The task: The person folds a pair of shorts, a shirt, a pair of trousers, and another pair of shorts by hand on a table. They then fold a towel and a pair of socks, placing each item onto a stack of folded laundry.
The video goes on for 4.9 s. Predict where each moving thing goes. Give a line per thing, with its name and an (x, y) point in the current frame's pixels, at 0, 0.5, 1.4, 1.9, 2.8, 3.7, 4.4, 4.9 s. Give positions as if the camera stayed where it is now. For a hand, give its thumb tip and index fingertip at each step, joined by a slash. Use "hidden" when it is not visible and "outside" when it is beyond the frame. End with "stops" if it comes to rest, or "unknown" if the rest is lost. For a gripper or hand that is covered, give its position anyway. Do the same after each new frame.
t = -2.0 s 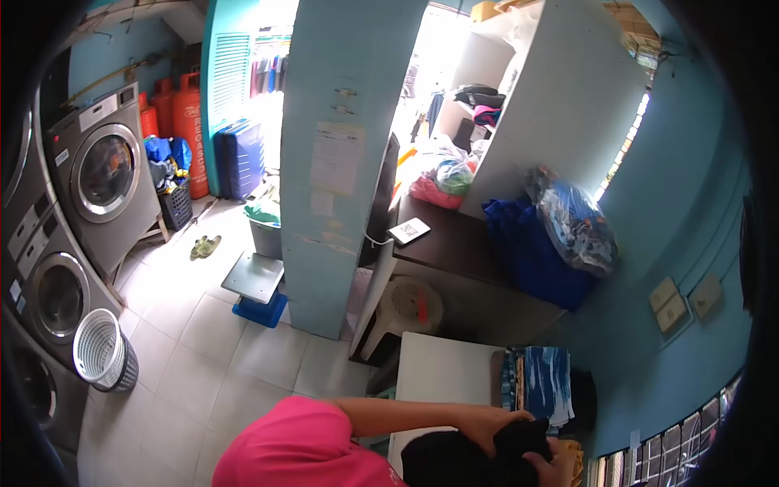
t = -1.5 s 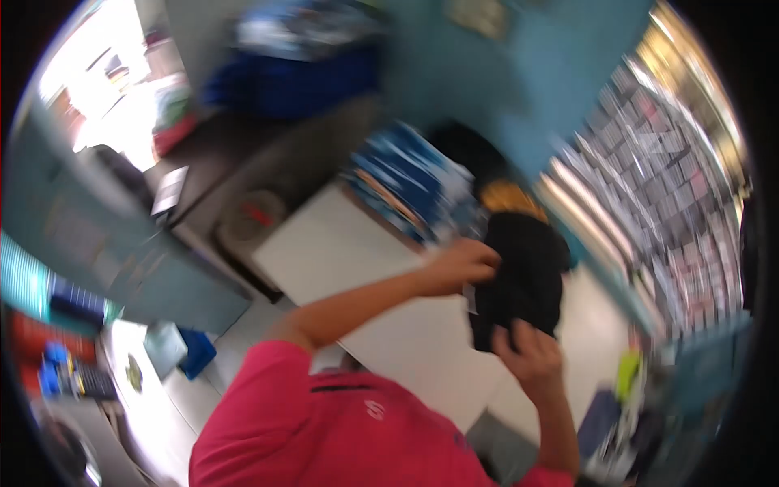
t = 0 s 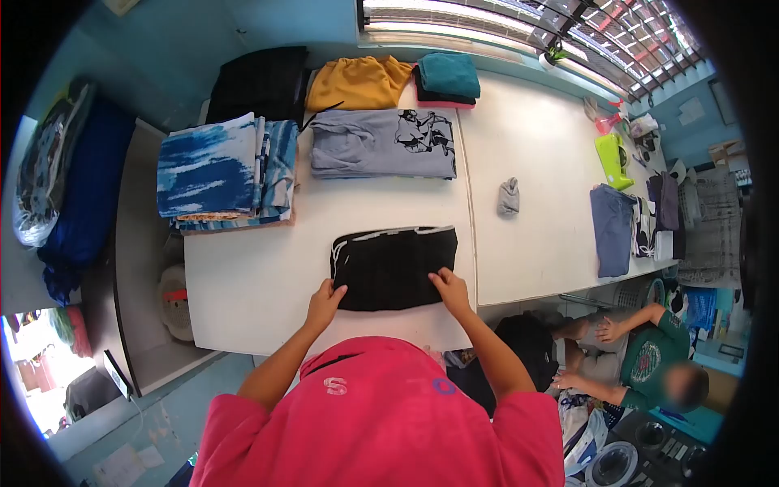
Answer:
black shorts with white trim: (393, 269) (396, 287) (395, 284) (380, 96) (366, 81) stops
left hand: (344, 287)/(336, 284) (354, 288)/(322, 263) (347, 306)/(329, 290) (318, 98)/(309, 93) (437, 231)/(446, 219) (484, 319)/(507, 300) stops
right hand: (433, 272)/(440, 278) (544, 476)/outside (425, 302)/(441, 291) (424, 104)/(433, 86) (460, 353)/(464, 343) (467, 397)/(465, 394) (480, 355)/(478, 355) (490, 385)/(489, 378)

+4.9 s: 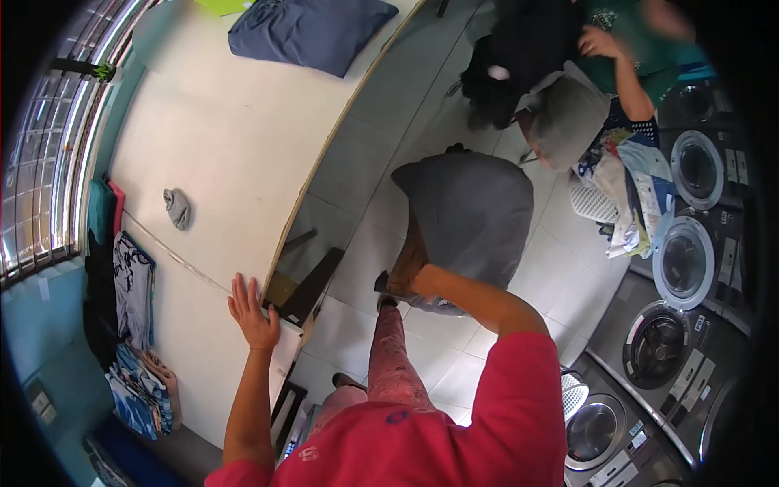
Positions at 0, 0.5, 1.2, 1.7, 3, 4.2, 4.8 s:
dark grey T-shirt: (469, 225) (460, 337) (115, 405) (106, 414) (244, 281) (96, 381) (193, 309)
left hand: (269, 308)/(253, 278) (360, 388)/(344, 349) unknown
right hand: (428, 297)/(422, 288) (427, 428)/(426, 413) unknown

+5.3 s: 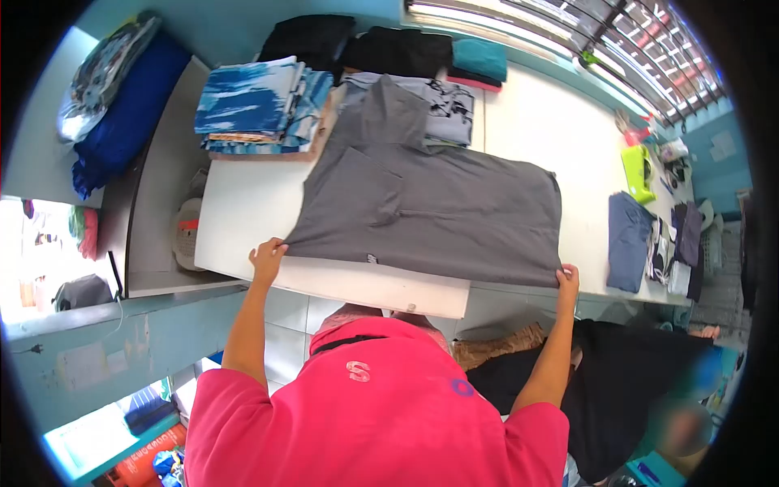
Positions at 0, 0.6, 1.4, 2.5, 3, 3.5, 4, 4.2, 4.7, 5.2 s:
dark grey T-shirt: (426, 213) (403, 200) (406, 203) (453, 194) (452, 192) (430, 186) (428, 226) (422, 223) (419, 224) (426, 225)
left hand: (286, 247)/(282, 243) (312, 213)/(316, 201) (321, 210)/(327, 203) (342, 132)/(333, 117) (342, 133)/(333, 121) (330, 126)/(334, 121) (323, 222)/(320, 215) (312, 208)/(307, 205) (322, 216)/(317, 215) (315, 214)/(312, 201)
right hand: (557, 272)/(561, 265) (382, 176)/(401, 167) (372, 258)/(362, 247) (559, 177)/(557, 171) (552, 169)/(552, 157) (572, 187)/(575, 182) (555, 269)/(558, 260) (564, 274)/(566, 266) (449, 218)/(451, 211) (439, 232)/(445, 217)

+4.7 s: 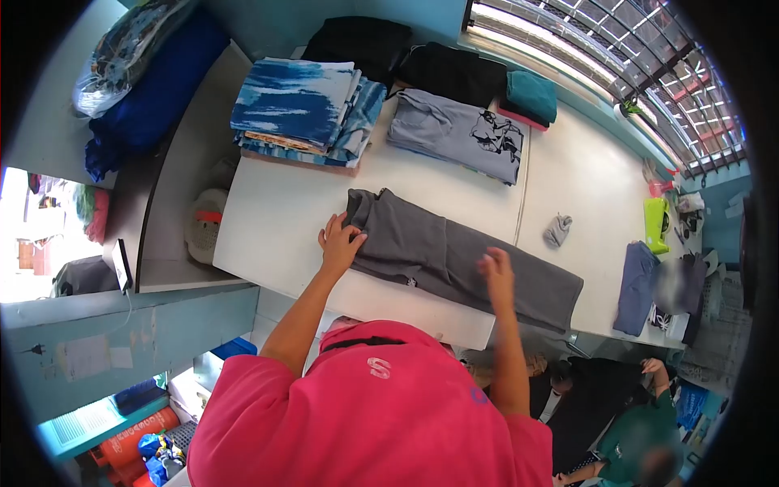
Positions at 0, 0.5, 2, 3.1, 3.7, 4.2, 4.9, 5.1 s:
dark grey T-shirt: (460, 259) (466, 264) (396, 238) (371, 224) (428, 233) (455, 179) (460, 128) (465, 123)
left hand: (364, 238)/(358, 237) (360, 238)/(358, 224) (329, 209)/(345, 208) (364, 210)/(383, 209) (343, 221)/(365, 227) (382, 146)/(385, 142) (410, 121)/(398, 112) (416, 110)/(405, 97)
right hand: (490, 259)/(492, 251) (478, 271)/(486, 257) (392, 227)/(410, 201) (390, 253)/(384, 224) (490, 278)/(494, 274) (538, 209)/(534, 207) (520, 162)/(522, 161) (523, 153)/(526, 151)

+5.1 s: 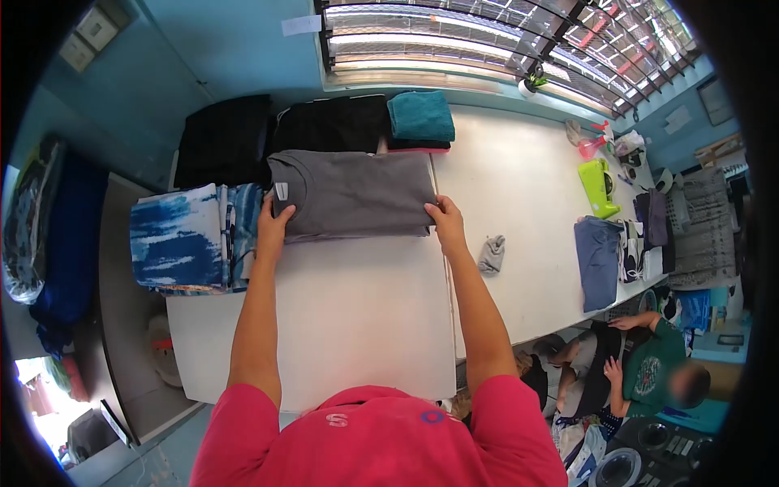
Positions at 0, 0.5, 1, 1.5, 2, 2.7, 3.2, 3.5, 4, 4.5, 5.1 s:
black trousers: (528, 391) (528, 391) (528, 391) (528, 391) (509, 414) (511, 409) (508, 408) (506, 409) (520, 418) (463, 479) (373, 439)
left hand: (294, 206)/(281, 192) (330, 190)/(320, 163) (325, 211)/(316, 179) (431, 386)/(451, 383) (472, 387)/(477, 379) (475, 385)/(477, 380) (472, 386)/(474, 382) (473, 384)/(475, 381) (473, 386)/(475, 382) (473, 475)/(498, 468) (379, 474)/(380, 465)
right hand: (425, 205)/(428, 197) (389, 183)/(403, 160) (439, 214)/(445, 197) (424, 453)/(424, 449) (491, 414)/(491, 414) (525, 385)/(526, 385) (529, 391)/(528, 393) (518, 383)/(520, 384) (545, 415)/(540, 417) outside (403, 459)/(390, 443)

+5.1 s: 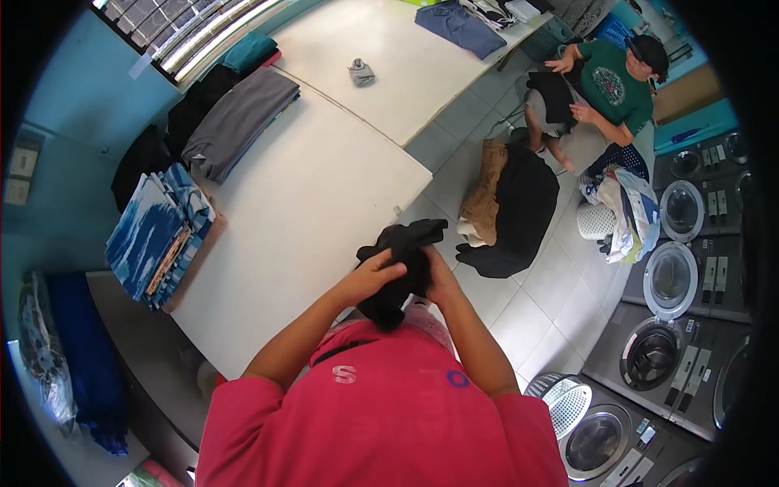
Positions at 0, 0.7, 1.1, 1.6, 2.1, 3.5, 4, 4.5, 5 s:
black trousers: (399, 268) (481, 285) (502, 265) (519, 229) (625, 299) (469, 229) (508, 262) (455, 282) (432, 320)
left hand: (404, 260)/(404, 259) (460, 327)/(449, 311) (443, 259)/(423, 264) (459, 210)/(462, 217) (502, 161)/(507, 170) (436, 158)/(434, 146) (510, 217)/(509, 198) (283, 342)/(295, 341) (429, 279)/(411, 248)
right hand: (421, 238)/(401, 239) (454, 291)/(446, 287) (492, 262)/(482, 241) (456, 222)/(458, 177) (464, 417)/(421, 408) (508, 172)/(514, 167) (426, 258)/(410, 251) (500, 216)/(493, 211) (440, 228)/(425, 225)

